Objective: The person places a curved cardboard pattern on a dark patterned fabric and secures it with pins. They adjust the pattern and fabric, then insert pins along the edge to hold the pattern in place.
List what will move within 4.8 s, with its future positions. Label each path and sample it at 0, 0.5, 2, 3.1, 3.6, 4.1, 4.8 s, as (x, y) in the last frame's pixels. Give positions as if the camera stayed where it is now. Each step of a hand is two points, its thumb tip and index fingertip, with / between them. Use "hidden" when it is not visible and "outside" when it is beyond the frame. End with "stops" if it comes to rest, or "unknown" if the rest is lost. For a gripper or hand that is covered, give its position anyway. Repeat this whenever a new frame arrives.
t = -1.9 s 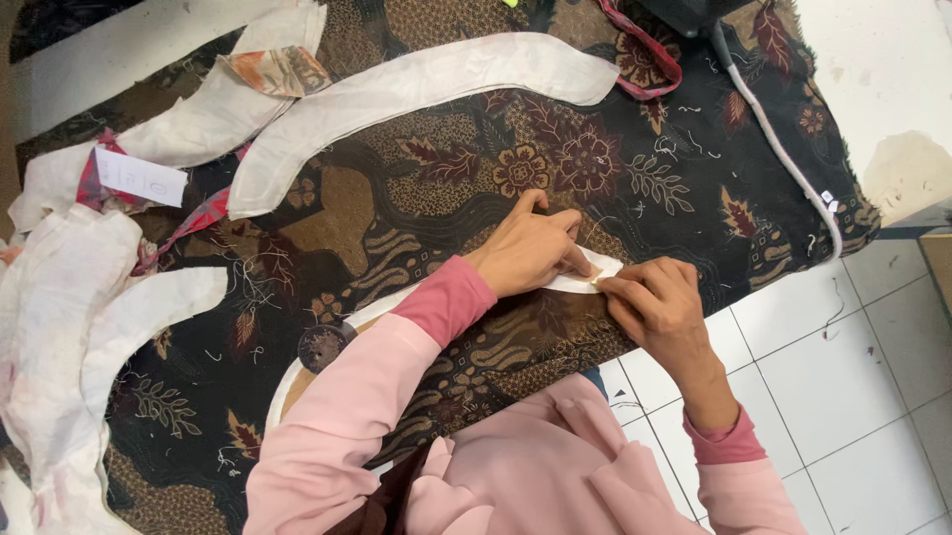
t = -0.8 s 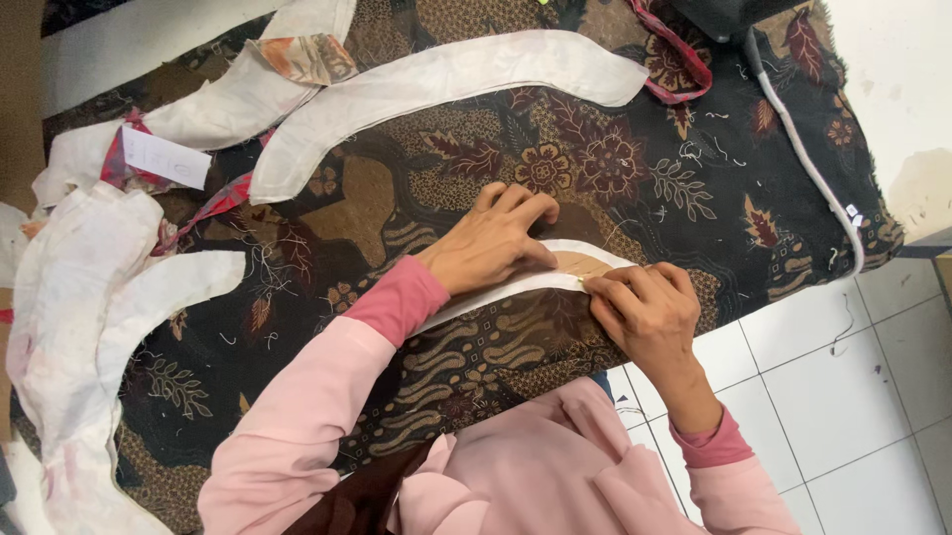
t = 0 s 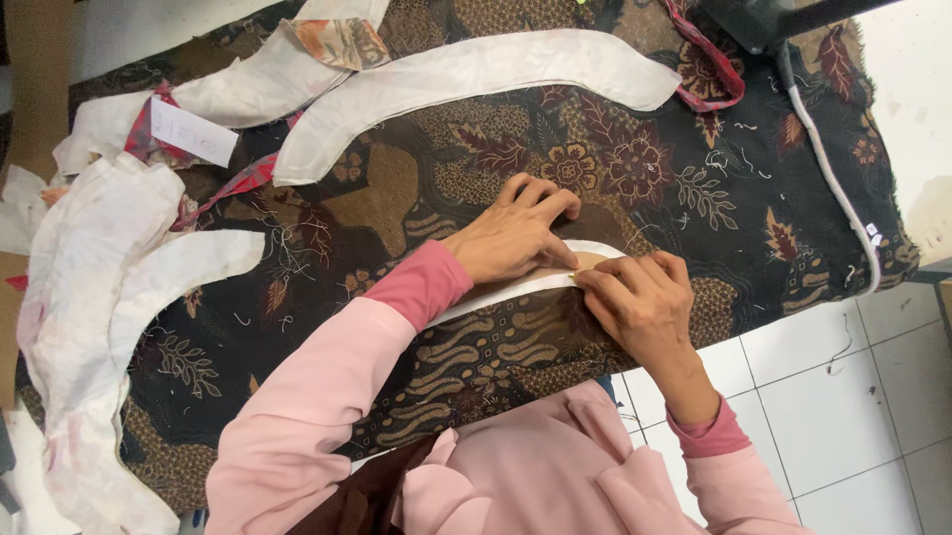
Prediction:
curved brown cardboard pattern: (547, 272) (524, 278) (476, 286) (471, 288) (481, 285) (459, 290) (456, 292)
curved white fabric piece: (506, 293) (484, 300) (401, 315) (354, 342) (370, 322) (341, 350) (346, 345)
neon yellow tailor's chalk: (574, 275) (557, 277) (488, 290) (439, 315) (412, 328) (480, 280) (577, 211)
round metal weight: (359, 336) (359, 336) (359, 336) (359, 336) (359, 336) (359, 336) (296, 284)
left hand: (554, 266)/(573, 269) (549, 268)/(551, 271) (477, 283)/(484, 284) (444, 305)/(451, 299) (445, 300)/(455, 294) (439, 291)/(452, 280) (313, 310)/(294, 248)
right hand: (588, 285)/(588, 276) (571, 287)/(566, 275) (495, 298)/(489, 289) (443, 319)/(432, 312) (419, 332)/(406, 326) (442, 323)/(428, 314) (579, 282)/(591, 256)

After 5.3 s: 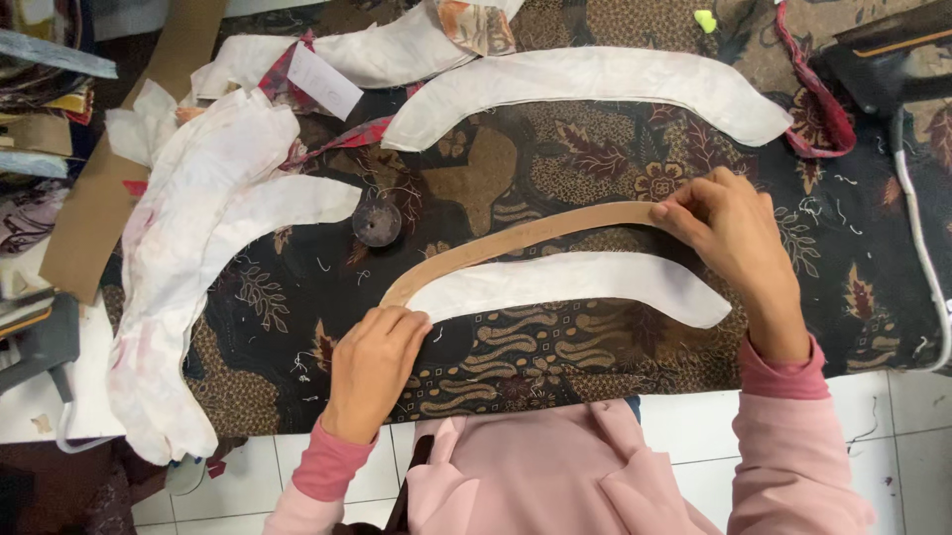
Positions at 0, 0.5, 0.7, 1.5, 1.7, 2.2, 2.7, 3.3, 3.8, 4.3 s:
curved white fabric piece: (543, 276) (556, 272) (546, 274) (578, 60) (585, 60) (566, 66) stops
curved white fabric piece: (220, 241) (220, 241) (220, 241) (220, 241) (220, 241) (220, 241) (260, 220) (140, 255) (89, 309) (347, 307)
left hand: (426, 328)/(422, 317) (398, 331)/(361, 301) (385, 355)/(347, 327) (419, 108)/(403, 97) (410, 106)/(399, 107) (326, 168)/(302, 138) (272, 240)/(250, 228) (269, 207)/(241, 176) (250, 200)/(240, 190) (378, 303)/(372, 275)
right hand: (659, 211)/(674, 203) (689, 303)/(719, 264) (691, 317)/(706, 295) (765, 87)/(788, 73) (772, 89)/(797, 72) (827, 158)/(855, 142) (831, 220)/(849, 212) (783, 237)/(795, 235) (644, 234)/(654, 219) (480, 271)/(483, 262)

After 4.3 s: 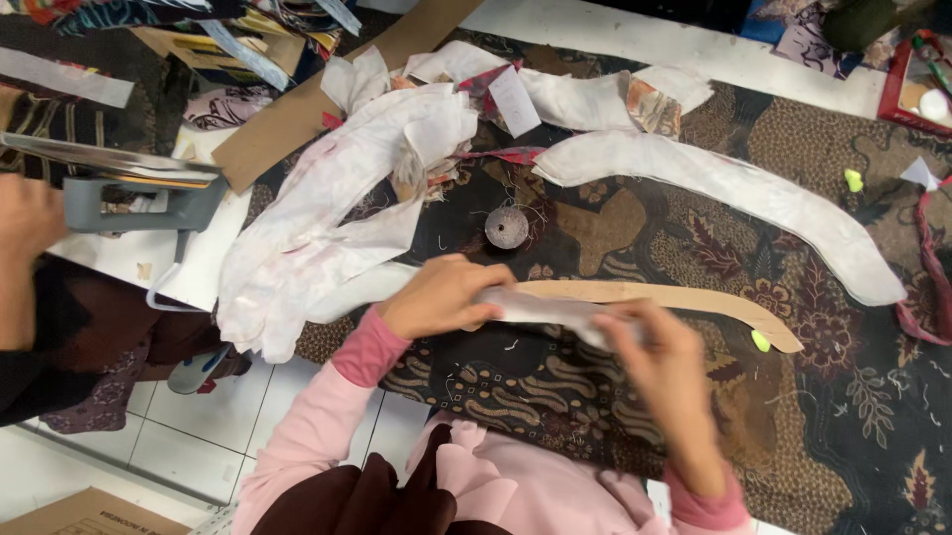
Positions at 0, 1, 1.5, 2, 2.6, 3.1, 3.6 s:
curved brown cardboard pattern: (640, 294) (640, 294) (649, 289) (657, 355) (630, 357) (626, 355) (634, 358)
curved white fabric piece: (498, 303) (668, 345) (702, 340) (702, 340) (643, 335) (625, 330) (645, 333)
left hand: (500, 313)/(505, 288) (532, 318)/(524, 299) (525, 292)/(516, 286) (534, 325)/(529, 318) (632, 443)/(634, 353) (616, 435)/(603, 340) (621, 433)/(608, 341)
right hand: (603, 324)/(605, 318) (806, 410)/(834, 404) (802, 327)/(814, 317) (795, 427)/(809, 419) (767, 422)/(785, 424) (778, 435)/(792, 436) (782, 433)/(796, 433)

